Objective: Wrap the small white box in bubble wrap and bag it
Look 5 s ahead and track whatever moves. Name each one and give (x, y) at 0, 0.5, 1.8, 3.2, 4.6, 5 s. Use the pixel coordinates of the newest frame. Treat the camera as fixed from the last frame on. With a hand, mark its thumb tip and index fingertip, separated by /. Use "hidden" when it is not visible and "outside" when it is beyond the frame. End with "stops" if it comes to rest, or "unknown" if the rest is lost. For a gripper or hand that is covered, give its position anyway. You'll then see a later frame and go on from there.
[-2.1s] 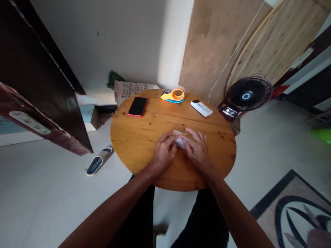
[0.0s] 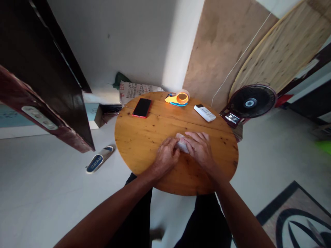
pink bubble wrap sheet: (183, 143) (184, 142) (184, 135) (188, 139) (185, 133) (185, 141)
left hand: (176, 150)/(180, 141) (178, 148)/(180, 141) (173, 150)/(174, 133) (189, 134)/(185, 127) (185, 150)/(181, 152) (182, 149)/(184, 152)
right hand: (186, 141)/(182, 140) (192, 130)/(188, 131) (210, 140)/(207, 139) unknown

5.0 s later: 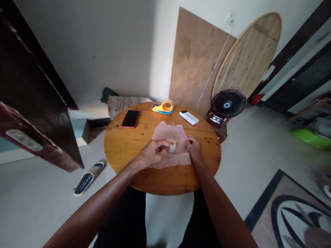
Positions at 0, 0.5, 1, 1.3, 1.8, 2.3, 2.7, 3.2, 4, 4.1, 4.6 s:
small white box: (172, 145) (171, 146) (170, 145) (171, 145) (172, 144) (197, 139) stops
pink bubble wrap sheet: (172, 145) (170, 146) (169, 145) (169, 146) (168, 148) (169, 147) (166, 146) (163, 145) (167, 147) (168, 147) (165, 147)
left hand: (167, 151)/(170, 154) (169, 156)/(168, 161) (169, 144)/(168, 133) (170, 151)/(168, 131) (174, 153)/(168, 132) (176, 157)/(172, 140) (176, 157)/(171, 142) unknown
right hand: (187, 141)/(184, 142) (188, 141)/(187, 138) (190, 142)/(184, 142) (181, 144)/(179, 140) (175, 149)/(175, 142) (197, 141)/(202, 138) (198, 139)/(197, 136) (165, 139)/(162, 138) (174, 139)/(174, 133) stops

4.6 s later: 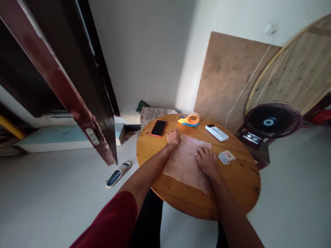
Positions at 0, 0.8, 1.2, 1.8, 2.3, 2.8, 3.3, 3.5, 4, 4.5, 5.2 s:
small white box: (227, 157) (227, 157) (227, 157) (227, 157) (227, 157) (227, 157) (227, 157) (227, 157) (227, 157) (224, 155) (199, 158)
red smartphone: (158, 128) (159, 126) (159, 126) (160, 126) (163, 123) stops
left hand: (178, 137)/(178, 132) (164, 130)/(157, 125) (165, 129)/(159, 126) (165, 130)/(162, 124) (166, 127)/(166, 123) (170, 131)/(168, 125) (178, 150)/(178, 141) (195, 161)/(194, 151) (198, 170)/(196, 153) (198, 171)/(195, 154) (195, 169)/(196, 150)
right hand: (197, 154)/(198, 148) (198, 153)/(198, 148) (198, 154)/(198, 148) (198, 153)/(198, 148) (198, 154)/(198, 148) (198, 154)/(198, 147) (198, 154)/(198, 148) (198, 154)/(198, 148) (208, 154)/(206, 147) (223, 156)/(228, 149) (199, 157)/(198, 149)

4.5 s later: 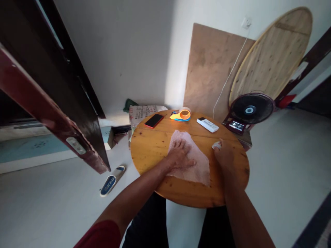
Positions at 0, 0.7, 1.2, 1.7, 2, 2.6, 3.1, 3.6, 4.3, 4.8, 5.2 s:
small white box: (217, 145) (196, 152) (193, 155) (189, 153) (189, 153) (188, 154) (189, 154) (191, 154) (191, 154) hidden hidden
pink bubble wrap sheet: (188, 158) (187, 158) (184, 157) (182, 158) (183, 157) (182, 157) (184, 158) (189, 158) (190, 150) stops
left hand: (196, 164)/(191, 148) (193, 163)/(191, 144) (180, 150)/(183, 145) (180, 150)/(183, 145) (180, 150)/(183, 145) (180, 150)/(183, 145) (178, 145)/(182, 139) (180, 179)/(181, 175) (187, 157)/(187, 158) unknown
right hand: (216, 146)/(220, 139) (196, 151)/(194, 143) (193, 157)/(193, 146) (187, 159)/(188, 145) (190, 159)/(189, 147) (190, 159)/(188, 148) (192, 157)/(190, 146) (199, 151)/(195, 143) (205, 148)/(198, 145) (201, 155)/(200, 145) (198, 154)/(196, 151)

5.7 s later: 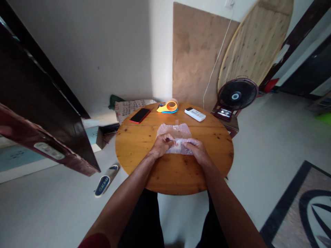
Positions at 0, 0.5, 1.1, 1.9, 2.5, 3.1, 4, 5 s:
left hand: (177, 143)/(174, 144) (178, 142)/(174, 143) (173, 141)/(171, 141) (160, 146)/(154, 149) (167, 144)/(165, 145) (173, 145)/(174, 147) (175, 148)/(177, 144) (177, 149)/(179, 145)
right hand: (184, 143)/(184, 145) (184, 144)/(184, 138) (176, 150)/(173, 145) (176, 150)/(174, 146) (176, 150)/(172, 146) (178, 151)/(175, 144) (187, 142)/(190, 137) (186, 142)/(188, 134)

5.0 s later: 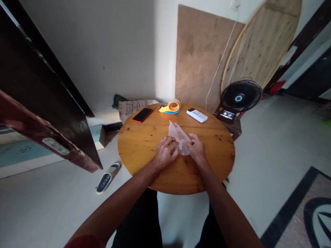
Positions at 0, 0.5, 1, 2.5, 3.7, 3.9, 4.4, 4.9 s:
pink bubble wrap sheet: (180, 139) (176, 137) stops
right hand: (187, 142)/(189, 134) (179, 137)/(180, 133) (180, 138)/(177, 136) (180, 135)/(174, 131) (179, 133)/(177, 131) (183, 131)/(183, 128) (176, 131)/(176, 133) (177, 131)/(177, 133)

